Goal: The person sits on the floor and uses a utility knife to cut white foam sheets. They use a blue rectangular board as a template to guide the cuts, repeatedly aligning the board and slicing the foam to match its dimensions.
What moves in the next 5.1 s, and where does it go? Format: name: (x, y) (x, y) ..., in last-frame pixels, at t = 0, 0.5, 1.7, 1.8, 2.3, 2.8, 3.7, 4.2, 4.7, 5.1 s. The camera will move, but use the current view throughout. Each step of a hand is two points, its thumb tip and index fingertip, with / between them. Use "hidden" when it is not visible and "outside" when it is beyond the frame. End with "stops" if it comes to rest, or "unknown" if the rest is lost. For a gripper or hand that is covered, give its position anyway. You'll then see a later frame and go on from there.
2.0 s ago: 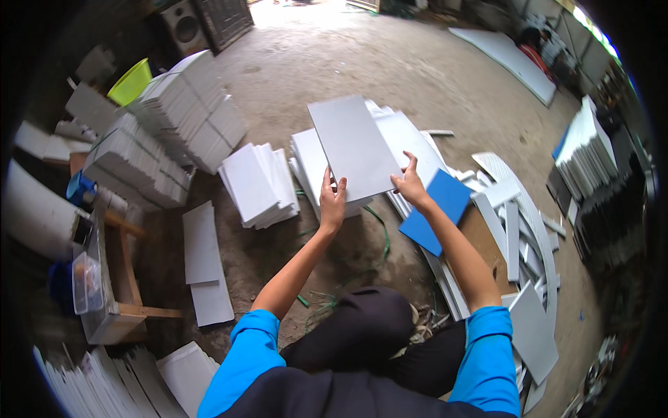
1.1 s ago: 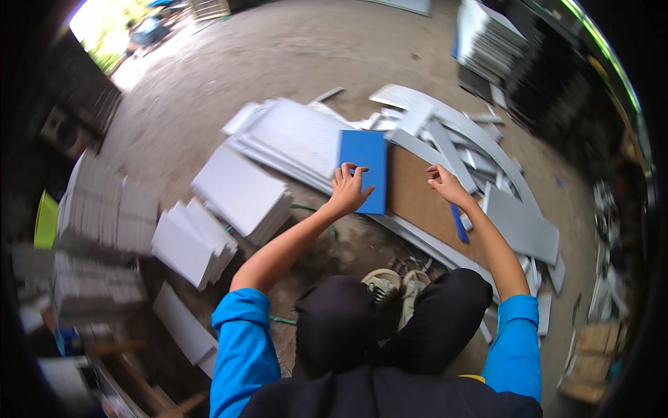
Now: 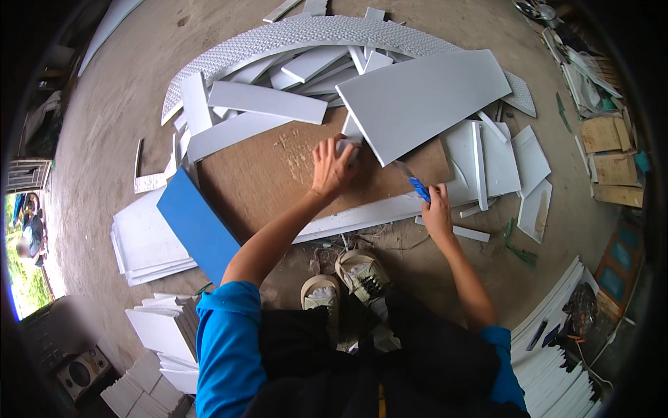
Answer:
blue rectangular template board: (198, 225) (198, 225) (204, 219) (206, 215) (234, 185) (310, 181) (306, 187) stops
blue utility knife: (416, 185) (437, 180) (385, 137) (387, 135) (381, 140) (423, 127) (422, 144) stops
long white foam sheet: (423, 101) (428, 101) (382, 141) stops
narrow white foam strip: (354, 125) (339, 78) stops
left hand: (351, 161)/(354, 144) (358, 122)/(347, 113) (223, 256)/(205, 266) (218, 253)/(206, 266) (194, 237)/(199, 232) (248, 187)/(243, 186) (266, 218)/(246, 197) (264, 218)/(243, 196) (259, 219)/(236, 194) (264, 220)/(249, 196)
right hand: (431, 199)/(430, 188) (432, 194)/(434, 191) (391, 153)/(395, 137) (392, 149)/(397, 132) (381, 162)/(391, 142) (401, 146)/(407, 125) (366, 162)/(372, 136) (364, 166)/(369, 136) (366, 166)/(373, 130) (359, 169)/(365, 132)

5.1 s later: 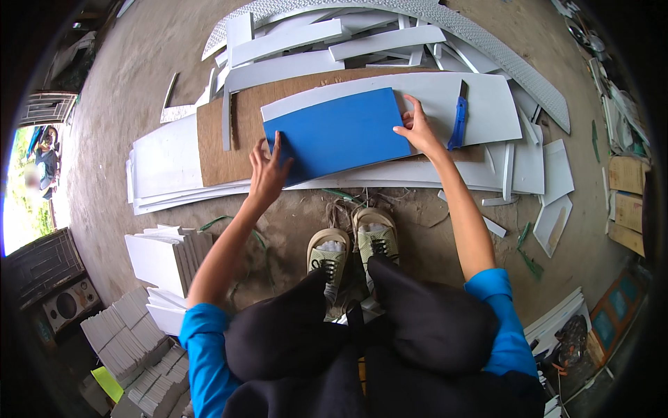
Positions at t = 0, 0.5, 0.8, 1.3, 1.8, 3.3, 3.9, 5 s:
blue utility knife: (459, 119) (459, 119) (460, 112) (433, 112) (420, 120) (395, 98) (412, 162) (413, 161)
left hand: (288, 161)/(279, 132) (377, 167)/(380, 129) (376, 169)/(378, 129) (416, 94)/(413, 86) (412, 112)/(416, 119) (394, 154)/(391, 103) (395, 155)/(386, 101) (397, 155)/(387, 99)
right hand: (394, 130)/(406, 96) (395, 129)/(406, 100) (448, 128)/(467, 114) (431, 142)/(430, 121) (436, 133)/(435, 156) (397, 104)/(403, 105) (415, 174)/(419, 169) (416, 175)/(418, 169)

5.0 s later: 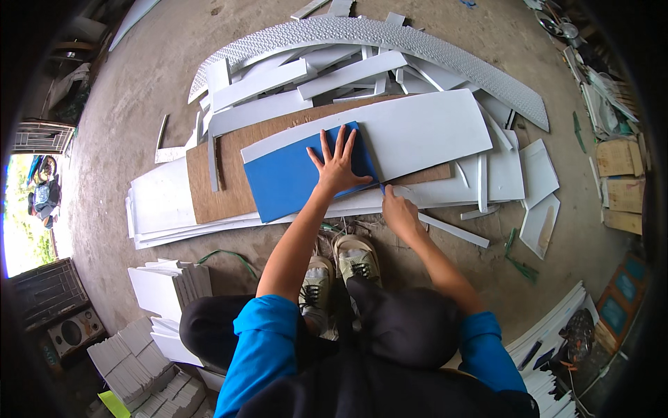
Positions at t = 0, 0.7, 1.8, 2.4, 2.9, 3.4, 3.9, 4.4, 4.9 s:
blue utility knife: (383, 188) (362, 130) (357, 123) (383, 183) (362, 121) (357, 121) (384, 182) (356, 119) (381, 181)
right hand: (388, 201)/(390, 195) (364, 138)/(368, 136) (360, 130)/(365, 125) (387, 194)/(388, 189) (366, 132)/(372, 128) (359, 133)/(364, 131) (387, 187)/(390, 184) (360, 131)/(365, 125) (385, 192)/(386, 186)

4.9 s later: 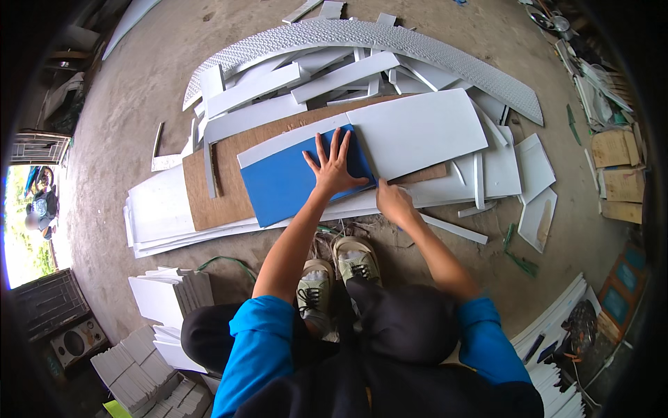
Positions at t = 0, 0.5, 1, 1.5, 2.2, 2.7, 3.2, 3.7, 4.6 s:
blue rectangular template board: (307, 176) (303, 177) (250, 161) (204, 181) stops
blue utility knife: (377, 181) (387, 188) (375, 148) (386, 140) (422, 126) (406, 134) (387, 129) (383, 126) (380, 114)
long white foam sheet: (381, 143) (381, 143) (381, 143) (345, 134) (366, 130) (378, 135) (376, 130) (369, 131) (369, 132)
left hand: (365, 185)/(346, 133) (367, 189)/(354, 143) (304, 165)/(306, 146) (335, 132)/(324, 110) (342, 105)/(320, 85) (365, 105)/(359, 92) (366, 101)/(361, 90) (361, 106)/(360, 96) (356, 108)/(361, 97)
right hand: (381, 191)/(382, 185) (388, 194)/(393, 192) (372, 150)/(374, 156) (385, 139)/(380, 145) (423, 143)/(421, 128) (400, 149)/(410, 149) (390, 138)/(394, 149) (384, 134)/(387, 148) (377, 122)/(381, 137)

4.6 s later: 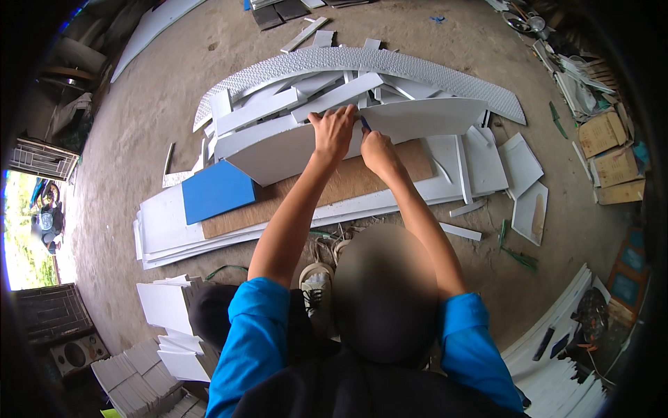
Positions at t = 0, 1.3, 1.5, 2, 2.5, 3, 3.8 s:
blue rectangular template board: (218, 191) (218, 191) (218, 191) (218, 191) (218, 191) (214, 192) (237, 190)
blue utility knife: (365, 124) (368, 164) (367, 164) (377, 180) (388, 165) (395, 170) (395, 170)
long white foam sheet: (355, 137) (352, 132) (353, 131) (298, 172) (304, 186) (304, 184) (302, 178)
left hand: (345, 121)/(349, 111) (359, 115)/(345, 106) (358, 110)/(344, 101) (343, 133)/(333, 127) (314, 164)/(308, 140) (245, 216)/(231, 218) (203, 203)/(205, 197)
right hand: (364, 131)/(369, 144) (368, 167)/(374, 179) (366, 166)/(371, 176) (374, 188)/(379, 195) (391, 171)/(394, 180) (340, 174)/(339, 150) (299, 133)/(303, 117)

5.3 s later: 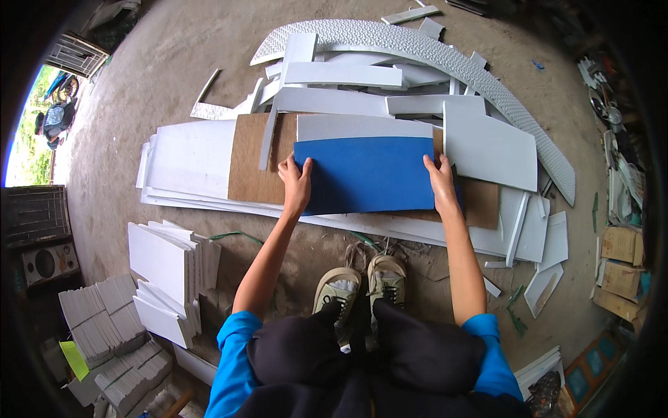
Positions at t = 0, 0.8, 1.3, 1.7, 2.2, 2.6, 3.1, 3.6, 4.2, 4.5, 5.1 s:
long white foam sheet: (364, 130) (362, 148) (373, 139) (419, 131) (410, 173) (423, 202) (410, 173) stops
left hand: (310, 160)/(292, 151) (301, 173)/(285, 155) (304, 169)/(293, 154) (340, 140)/(339, 105) (376, 148)/(385, 115) (329, 186)/(298, 141) (347, 172)/(329, 149) (353, 169)/(333, 146) (352, 247)/(335, 192) (345, 243)/(336, 196) (353, 230)/(332, 180)
right hand: (425, 156)/(432, 152) (423, 174)/(439, 163) (423, 169)/(442, 155) (423, 160)/(476, 92) (406, 153)/(410, 123) (422, 135)/(424, 118) (391, 170)/(408, 147) (395, 171)/(410, 146) stops

